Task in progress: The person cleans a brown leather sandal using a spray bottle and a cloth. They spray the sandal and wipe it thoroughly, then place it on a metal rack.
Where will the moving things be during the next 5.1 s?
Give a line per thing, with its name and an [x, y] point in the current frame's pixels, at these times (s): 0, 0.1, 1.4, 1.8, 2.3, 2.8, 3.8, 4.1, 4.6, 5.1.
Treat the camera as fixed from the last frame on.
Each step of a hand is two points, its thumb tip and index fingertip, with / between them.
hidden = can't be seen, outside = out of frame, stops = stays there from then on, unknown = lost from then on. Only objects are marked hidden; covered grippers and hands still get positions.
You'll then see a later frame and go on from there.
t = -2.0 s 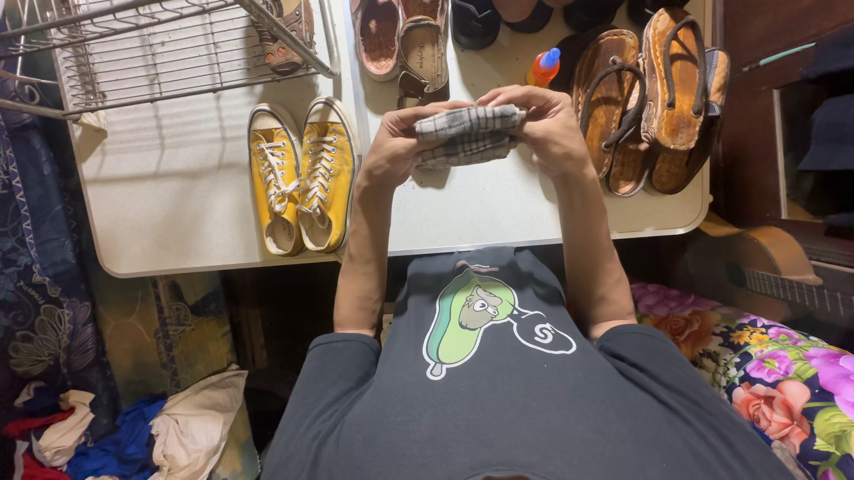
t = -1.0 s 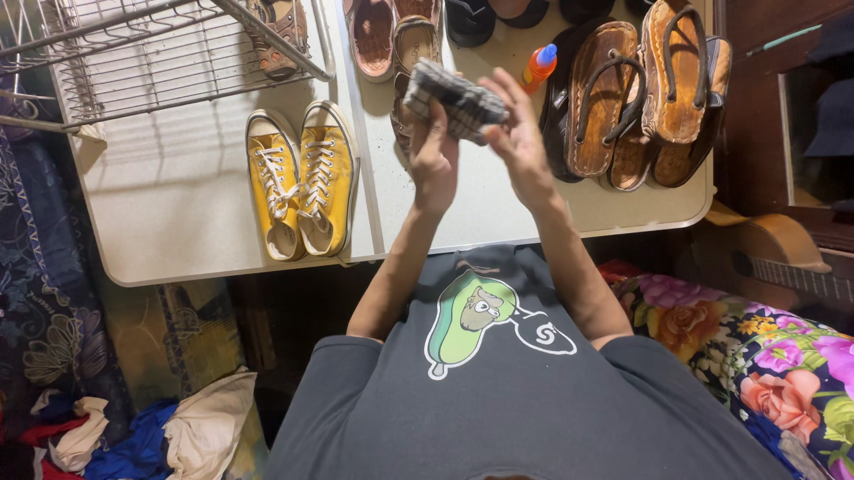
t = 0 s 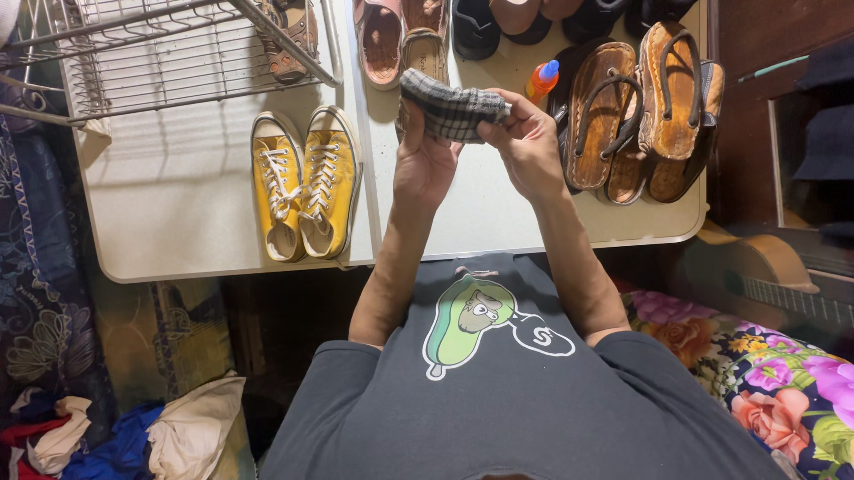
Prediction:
gray plaid cloth: [452, 108] [451, 109] [482, 150] [490, 170] [499, 179] [470, 125] [425, 93] [438, 88] [440, 90] [448, 87]
orange spray bottle with blue nozzle: [542, 81] [542, 81] [542, 81] [542, 81] [542, 81] [542, 81] [543, 109] [535, 139] [492, 135] [491, 124]
left hand: [405, 111]/[424, 89] [406, 113]/[426, 90] [450, 135]/[482, 122] [435, 112]/[489, 137] [471, 170]/[518, 136] [460, 141]/[470, 97] [394, 88]/[411, 57] [412, 95]/[415, 65] [417, 87]/[422, 71] [438, 85]/[427, 65]
right hand: [481, 128]/[483, 93] [482, 131]/[482, 91] [491, 167]/[480, 125] [502, 183]/[489, 145] [529, 193]/[493, 161] [558, 86]/[565, 50] [556, 99]/[548, 89] [608, 94]/[535, 144] [498, 92]/[490, 141] [490, 80]/[493, 134]

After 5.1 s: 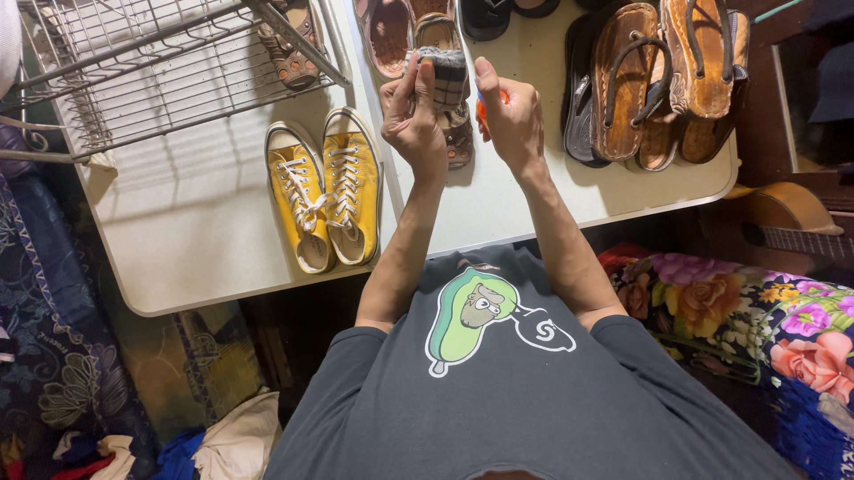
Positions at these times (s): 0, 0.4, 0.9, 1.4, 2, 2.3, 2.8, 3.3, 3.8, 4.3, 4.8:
gray plaid cloth: [439, 77] [445, 73] [446, 70] [452, 70] [450, 69] [449, 72] [459, 86] [461, 78] [458, 76] [450, 68] [454, 69]
orange spray bottle with blue nozzle: [487, 112] [492, 112] [497, 114] [501, 112] [510, 122] [512, 121] [520, 117] [516, 115] [514, 115] [504, 123] [505, 118]
left hand: [428, 77]/[415, 58] [421, 72]/[419, 53] [412, 72]/[429, 61] [419, 71]/[442, 56] [432, 73]/[460, 58] [437, 73]/[463, 61] [435, 82]/[458, 61] [430, 75]/[450, 51] [427, 75]/[448, 52] [416, 69]/[442, 48] [427, 74]/[426, 55]
right hand: [481, 66]/[490, 120] [490, 66]/[493, 122] [493, 69]/[494, 123] [503, 66]/[500, 118] [513, 65]/[501, 120] [514, 69]/[506, 125] [528, 62]/[513, 120] [522, 63]/[511, 120] [520, 63]/[508, 119] [511, 73]/[503, 125] [513, 72]/[503, 123]

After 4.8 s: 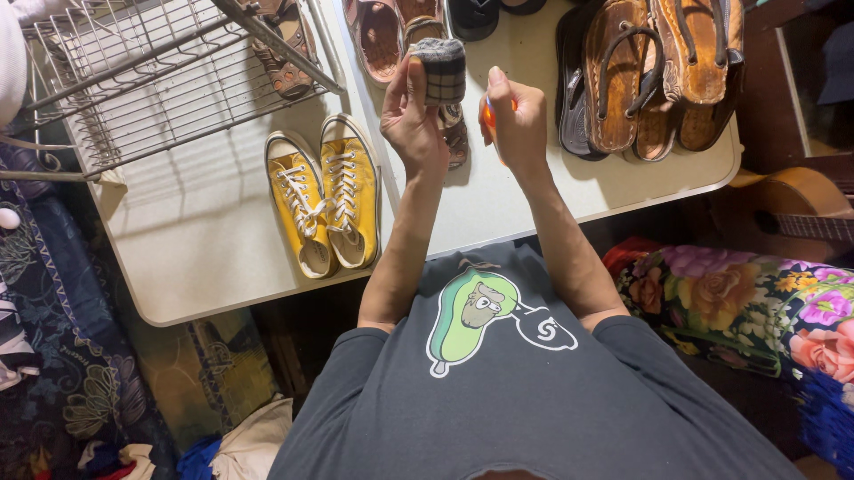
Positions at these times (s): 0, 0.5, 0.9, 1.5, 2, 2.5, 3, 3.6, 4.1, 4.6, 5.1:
gray plaid cloth: [439, 71] [437, 68] [433, 70] [432, 73] [383, 80] [384, 90] [449, 121] [490, 84] [472, 67] [417, 147] [448, 39]
orange spray bottle with blue nozzle: [488, 117] [482, 120] [477, 122] [468, 120] [512, 82] [512, 71] [475, 91] stops
brown leather sandal: [452, 115] [452, 115] [452, 115] [452, 115] [452, 115] [452, 115] [452, 115] [390, 94] [416, 122] [403, 135] [416, 137]
left hand: [413, 77]/[411, 59] [418, 73]/[408, 53] [414, 74]/[405, 55] [416, 80]/[403, 61] [360, 96]/[359, 77] [354, 99]/[363, 86] [420, 100]/[447, 89] [438, 80]/[392, 69] [406, 102]/[411, 110] [397, 104]/[405, 114] [410, 120]/[414, 132]
right hand: [495, 71]/[490, 122] [482, 77]/[481, 126] [480, 75]/[479, 123] [477, 71]/[475, 123] [491, 54]/[506, 71] [484, 55]/[510, 52] [474, 144]/[444, 88] [483, 111]/[501, 72] [465, 100]/[480, 51] [431, 159]/[408, 123] [464, 67]/[459, 25]

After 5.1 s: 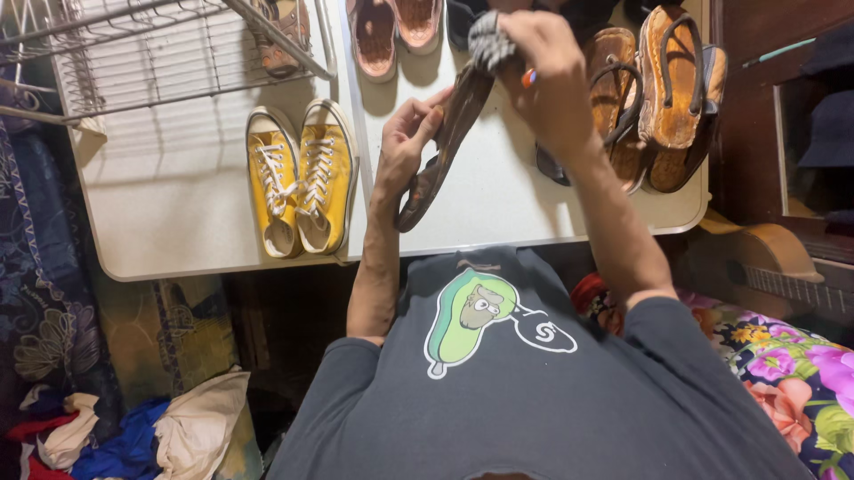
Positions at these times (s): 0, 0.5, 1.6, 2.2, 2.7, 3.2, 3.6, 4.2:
gray plaid cloth: [491, 43] [468, 89] [471, 54] [476, 30] [463, 35] [429, 84] [431, 76] [432, 131]
brown leather sandal: [450, 131] [440, 146] [417, 128] [439, 131] [433, 120] [431, 122] [431, 117] [400, 107]
left hand: [435, 117]/[436, 129] [440, 113]/[443, 122] [406, 108]/[419, 118] [416, 114]/[433, 115] [420, 106]/[435, 104] [401, 105]/[402, 72] [396, 107]/[400, 74] [381, 105]/[378, 72]
right hand: [500, 72]/[505, 31] [474, 111]/[475, 69] [477, 87]/[483, 38] [479, 60]/[483, 9] [459, 67]/[474, 17] [436, 109]/[448, 63] [437, 100]/[453, 54] [442, 151]/[430, 105]

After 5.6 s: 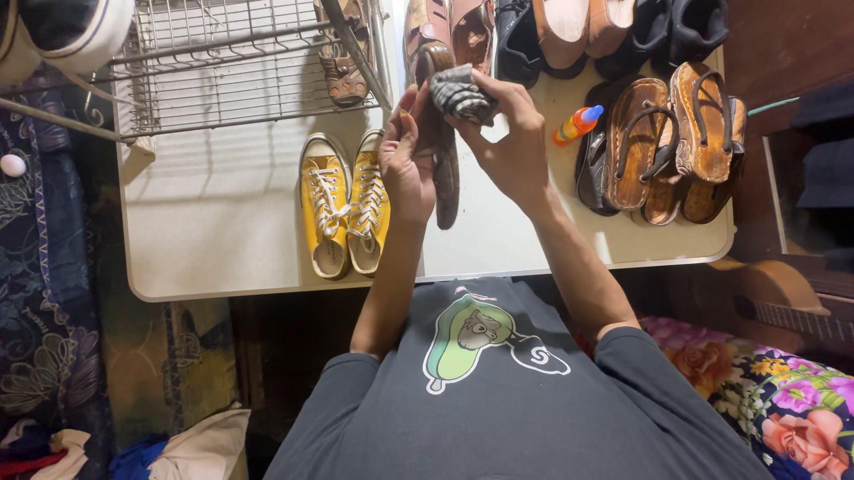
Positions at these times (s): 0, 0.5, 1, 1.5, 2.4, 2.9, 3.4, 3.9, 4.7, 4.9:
gray plaid cloth: [462, 96] [456, 110] [452, 124] [458, 154] [453, 155] [459, 142] [468, 168] [465, 129] [493, 60] [450, 144]
brown leather sandal: [439, 136] [449, 145] [451, 149] [447, 139] [451, 138] [449, 147] [450, 142] [460, 166] [466, 139] [462, 158]
left hand: [407, 122]/[413, 93] [413, 120]/[419, 93] [416, 118]/[424, 93] [415, 118]/[424, 93] [421, 117]/[428, 91] [421, 115]/[426, 91] [423, 119]/[428, 93] [432, 123]/[441, 101] [427, 125]/[442, 102] [427, 121]/[440, 94]
right hand: [452, 123]/[472, 74] [458, 131]/[474, 85] [464, 148]/[466, 110] [472, 166]/[463, 128] [468, 173]/[462, 133] [465, 163]/[471, 120] [476, 188]/[468, 146] [473, 141]/[470, 105] [484, 90]/[503, 44] [462, 160]/[464, 118]

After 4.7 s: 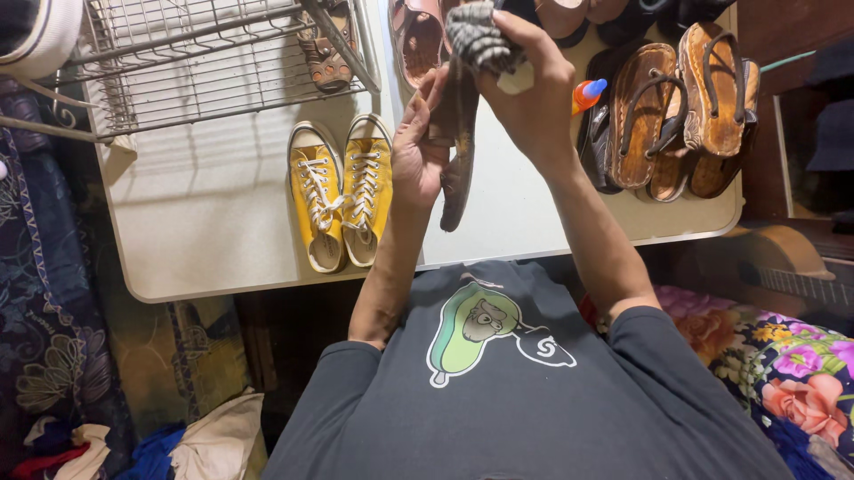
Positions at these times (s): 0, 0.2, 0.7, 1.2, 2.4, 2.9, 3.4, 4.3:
gray plaid cloth: [479, 39] [439, 131] [503, 54] [496, 68] [495, 144] [524, 129] [495, 136] [464, 130]
brown leather sandal: [458, 123] [454, 144] [464, 131] [452, 142] [444, 138] [448, 99] [427, 100] [441, 111]
left hand: [416, 110]/[430, 85] [416, 106]/[427, 77] [434, 106]/[445, 77] [427, 109]/[444, 85] [462, 113]/[478, 92] [402, 117]/[366, 110] [452, 106]/[396, 92] [439, 93]/[445, 94]
right hand: [472, 71]/[489, 20] [454, 146]/[453, 102] [493, 85]/[515, 40] [492, 90]/[504, 49] [507, 159]/[502, 130] [534, 130]/[524, 118] [508, 154]/[523, 118] [472, 152]/[477, 110]

